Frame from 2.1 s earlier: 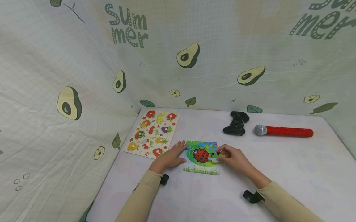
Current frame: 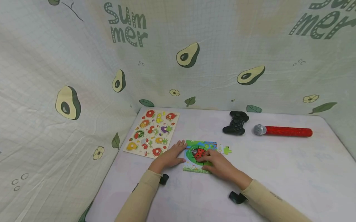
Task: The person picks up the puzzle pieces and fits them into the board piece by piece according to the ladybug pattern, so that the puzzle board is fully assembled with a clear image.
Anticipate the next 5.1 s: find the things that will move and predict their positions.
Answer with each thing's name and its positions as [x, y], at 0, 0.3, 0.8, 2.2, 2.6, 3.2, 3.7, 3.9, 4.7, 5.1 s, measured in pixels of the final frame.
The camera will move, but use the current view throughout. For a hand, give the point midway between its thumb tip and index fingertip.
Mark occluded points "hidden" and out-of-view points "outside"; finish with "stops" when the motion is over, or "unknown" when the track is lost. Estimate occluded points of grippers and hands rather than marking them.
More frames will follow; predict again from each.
light green jigsaw corner piece: [225, 150] [225, 150] [225, 150] [225, 149] [225, 149] [224, 149] [223, 151] [221, 153] [214, 163] [211, 164]
right hand: [201, 168] [200, 168] [201, 168] [228, 151] [228, 151] [229, 148] [228, 149] [225, 151] [216, 161] [213, 163]

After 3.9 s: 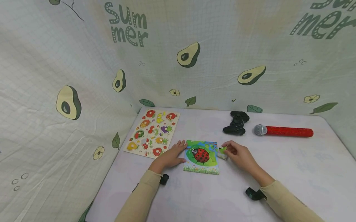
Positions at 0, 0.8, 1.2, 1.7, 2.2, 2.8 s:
light green jigsaw corner piece: [222, 154] [214, 163] [211, 164] stops
right hand: [226, 151] [216, 161] [213, 163] [212, 162] [213, 166] [213, 167]

